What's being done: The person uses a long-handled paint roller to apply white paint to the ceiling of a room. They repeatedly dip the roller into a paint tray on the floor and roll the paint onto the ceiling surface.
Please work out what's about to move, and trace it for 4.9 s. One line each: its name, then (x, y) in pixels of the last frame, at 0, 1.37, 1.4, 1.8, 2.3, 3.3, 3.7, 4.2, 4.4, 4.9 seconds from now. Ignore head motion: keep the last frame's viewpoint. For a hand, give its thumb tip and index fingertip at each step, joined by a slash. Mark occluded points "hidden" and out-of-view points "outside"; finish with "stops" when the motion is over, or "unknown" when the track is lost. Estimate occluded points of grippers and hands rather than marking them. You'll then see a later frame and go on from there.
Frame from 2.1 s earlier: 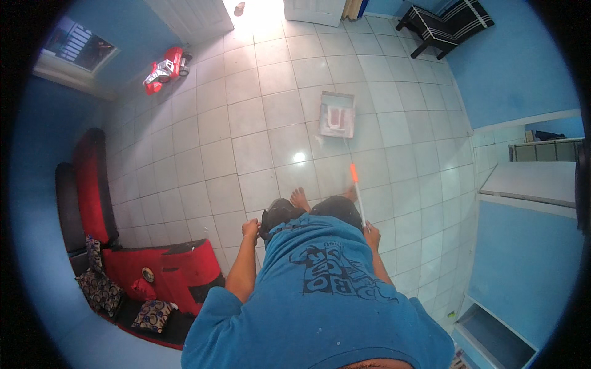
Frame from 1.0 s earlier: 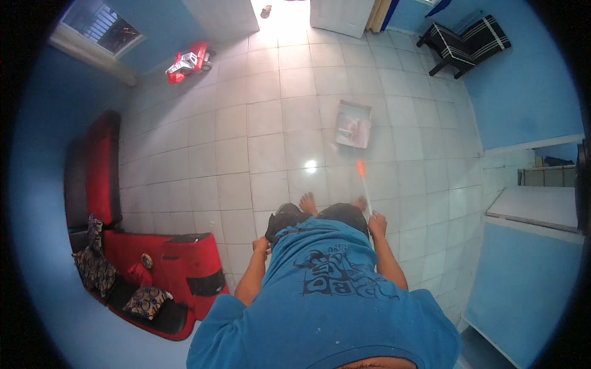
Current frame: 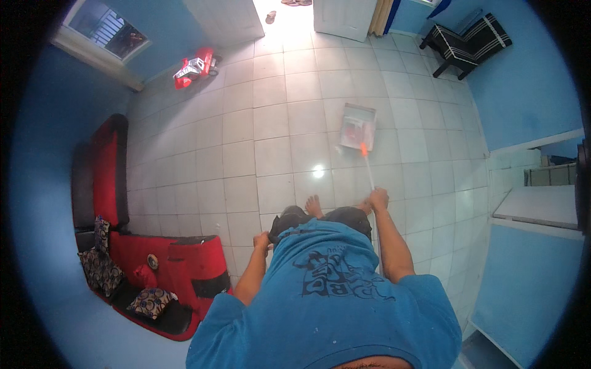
long-handled paint roller with orange grip: (368, 166) (367, 167) (367, 167) (373, 191) (374, 177) (377, 191) (384, 167) (377, 195) (378, 196) (399, 184)
left hand: (267, 231)/(270, 232) (269, 250)/(267, 250) (269, 250)/(268, 249) (268, 229)/(270, 230) (269, 225)/(270, 226) (264, 211)/(265, 212) (276, 242)/(274, 243) (293, 192)/(292, 195) (301, 169)/(300, 172) (376, 180)/(377, 178)
right hand: (373, 191)/(374, 190) (371, 192)/(371, 191) (373, 190)/(373, 189) (380, 224)/(381, 220) (377, 198)/(377, 198) (379, 218)/(381, 215) (385, 188)/(386, 188) (380, 227)/(380, 230) (379, 233)/(378, 235) (386, 240)/(385, 237)

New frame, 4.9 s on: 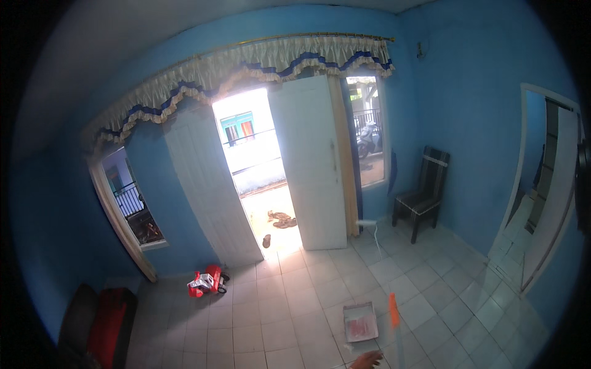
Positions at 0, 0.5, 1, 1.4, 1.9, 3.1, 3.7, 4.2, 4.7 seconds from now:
long-handled paint roller with orange grip: (399, 346) (407, 290) (387, 240) (427, 219) (416, 185) (319, 75) (308, 66) (313, 57) (340, 43)
left hand: (378, 353)/(380, 352) (412, 328)/(416, 324) (404, 261)/(406, 257) (416, 241)/(415, 240) (398, 207)/(399, 203) (331, 87)/(334, 88) (320, 74)/(323, 75) (327, 67)/(330, 68) (358, 53)/(360, 56)
right hand: outside (415, 359)/(421, 349) (422, 362)/(426, 354) (424, 355)/(421, 353) (403, 333)/(404, 330) (340, 115)/(338, 118) (324, 89)/(324, 93) (332, 82)/(333, 85) (367, 73)/(367, 78)

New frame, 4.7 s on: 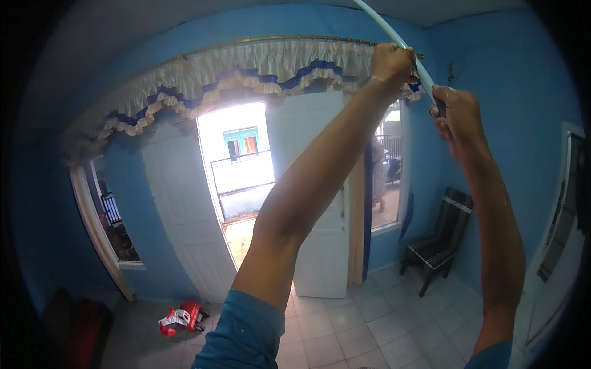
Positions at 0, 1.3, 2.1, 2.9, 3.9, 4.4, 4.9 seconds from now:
long-handled paint roller with orange grip: (383, 24) hidden hidden hidden (369, 28) (299, 46) (287, 55)

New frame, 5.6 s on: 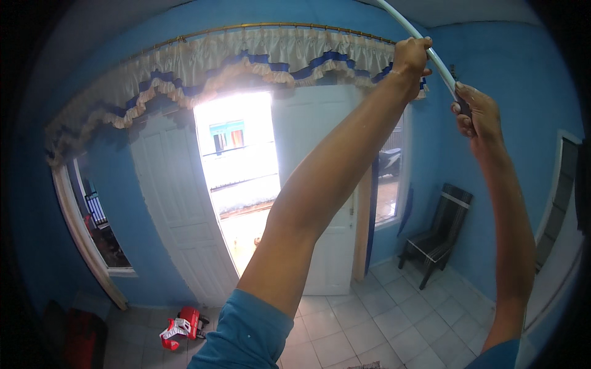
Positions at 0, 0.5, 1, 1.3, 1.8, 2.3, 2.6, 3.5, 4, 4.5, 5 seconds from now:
long-handled paint roller with orange grip: (399, 18) hidden hidden hidden hidden hidden hidden hidden outside hidden hidden

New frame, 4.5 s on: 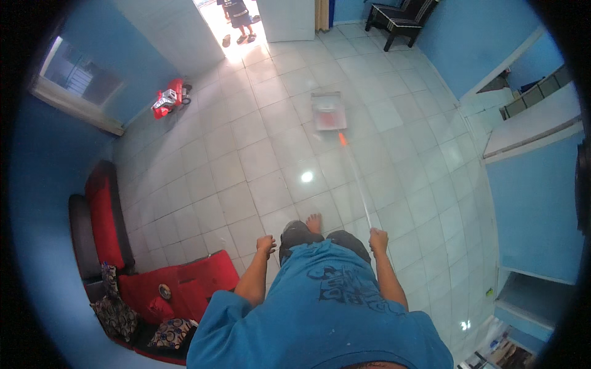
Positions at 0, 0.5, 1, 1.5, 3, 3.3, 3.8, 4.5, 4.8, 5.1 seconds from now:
long-handled paint roller with orange grip: (358, 182) (366, 206) (373, 204) (369, 174) (374, 204) (373, 203) (390, 172) hidden hidden hidden
left hand: (271, 236)/(273, 236) (287, 247)/(288, 247) (287, 273)/(287, 273) (286, 272)/(287, 272) (286, 234)/(287, 237) (294, 226)/(292, 229) (352, 215)/(347, 211) unknown
right hand: (372, 228)/(370, 235) (382, 262)/(381, 262) (388, 254)/(386, 259) (383, 211)/(382, 217) (382, 240)/(380, 246) (383, 251)/(384, 257) (401, 265)/(397, 266) (520, 251)/(519, 223) unknown

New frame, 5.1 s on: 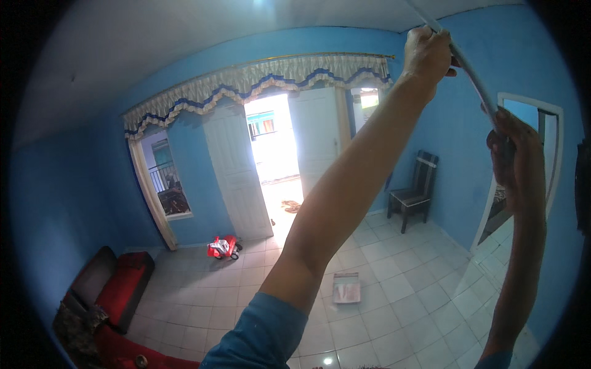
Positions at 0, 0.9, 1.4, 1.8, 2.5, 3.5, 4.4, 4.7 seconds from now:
long-handled paint roller with orange grip: (430, 22) (395, 31) (350, 42) (372, 30) (365, 20) (395, 16) (408, 21) (484, 29)
left hand: (443, 33)/(450, 45) (387, 12)/(396, 21) (349, 28)/(355, 32) (363, 12)/(370, 19) (354, 1)/(360, 5) outside/(397, 7) (399, 4)/(407, 11) (469, 18)/(465, 26)
right hand: (496, 124)/(492, 129) (424, 70)/(422, 77) (369, 69)/(370, 74) (410, 78)/(402, 57) (379, 37)/(385, 42) (436, 71)/(441, 62) (451, 95)/(451, 76) (530, 163)/(529, 139)

